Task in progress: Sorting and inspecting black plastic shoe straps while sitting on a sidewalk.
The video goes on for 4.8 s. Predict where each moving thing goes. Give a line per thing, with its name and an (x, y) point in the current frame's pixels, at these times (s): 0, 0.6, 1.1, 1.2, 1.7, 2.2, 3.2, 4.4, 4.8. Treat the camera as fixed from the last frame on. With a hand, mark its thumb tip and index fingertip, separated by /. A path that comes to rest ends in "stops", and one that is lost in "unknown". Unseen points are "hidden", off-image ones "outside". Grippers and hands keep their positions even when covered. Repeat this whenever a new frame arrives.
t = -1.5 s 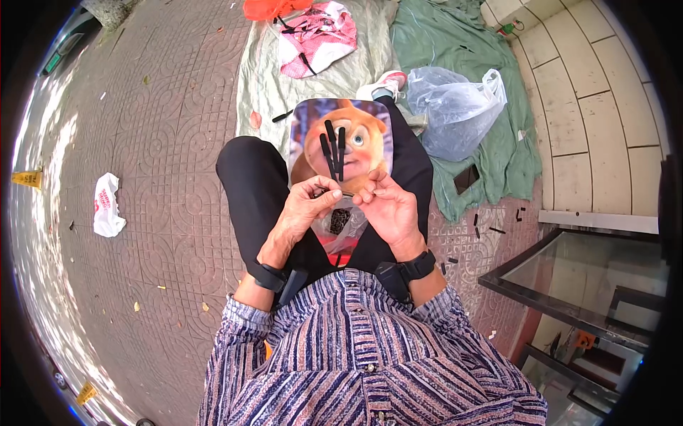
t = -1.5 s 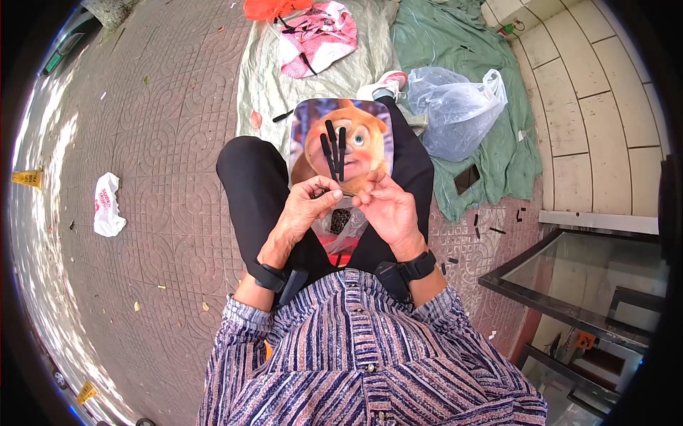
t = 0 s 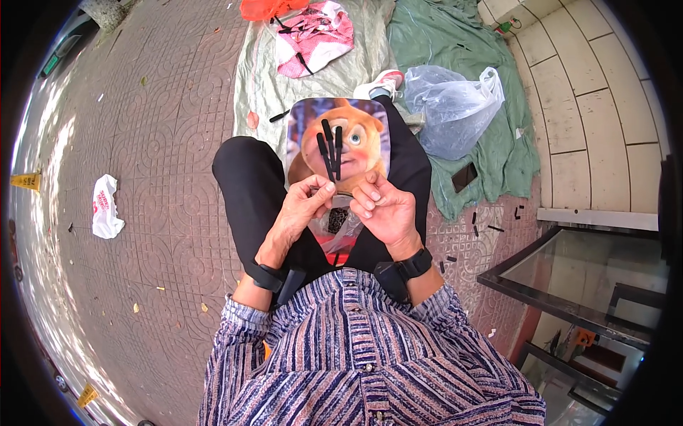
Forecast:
black plastic shoe strap: (337, 194) (337, 194) (336, 193) (334, 191) (327, 186) (326, 186) (324, 177) (328, 193) (332, 194)
left hand: (331, 184)/(331, 194) (334, 185)/(332, 195) (331, 184)/(331, 193) (326, 181)/(329, 191) (312, 173)/(320, 186) (312, 171)/(322, 183) (325, 181)/(331, 173) (343, 194)/(340, 190) (340, 198)/(340, 192)
right hand: (385, 198)/(377, 182) (384, 201)/(385, 190) (380, 195)/(376, 184) (380, 192)/(376, 184) (380, 188)/(376, 187) (383, 189)/(378, 185) (298, 278)/(284, 274) (346, 185)/(343, 185) (345, 188)/(342, 188)

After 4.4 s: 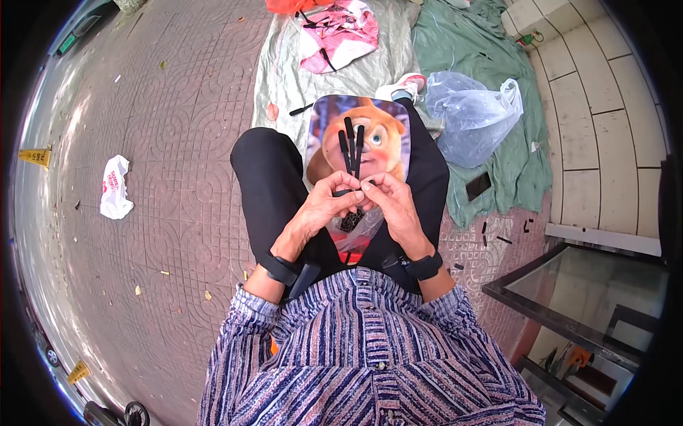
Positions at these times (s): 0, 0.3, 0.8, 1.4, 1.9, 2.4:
black plastic shoe strap: (348, 192) (351, 193) (348, 197) (346, 190) (346, 188) (308, 200)
left hand: (363, 193)/(360, 190) (359, 197)/(360, 191) (356, 204)/(357, 195) (345, 194)/(346, 186) (333, 193)/(336, 187) (288, 186)/(294, 190)
right hand: (367, 185)/(363, 185) (366, 187)/(362, 187) (361, 198)/(360, 195) (341, 279)/(324, 255) (475, 186)/(470, 182) (462, 197)/(466, 204)

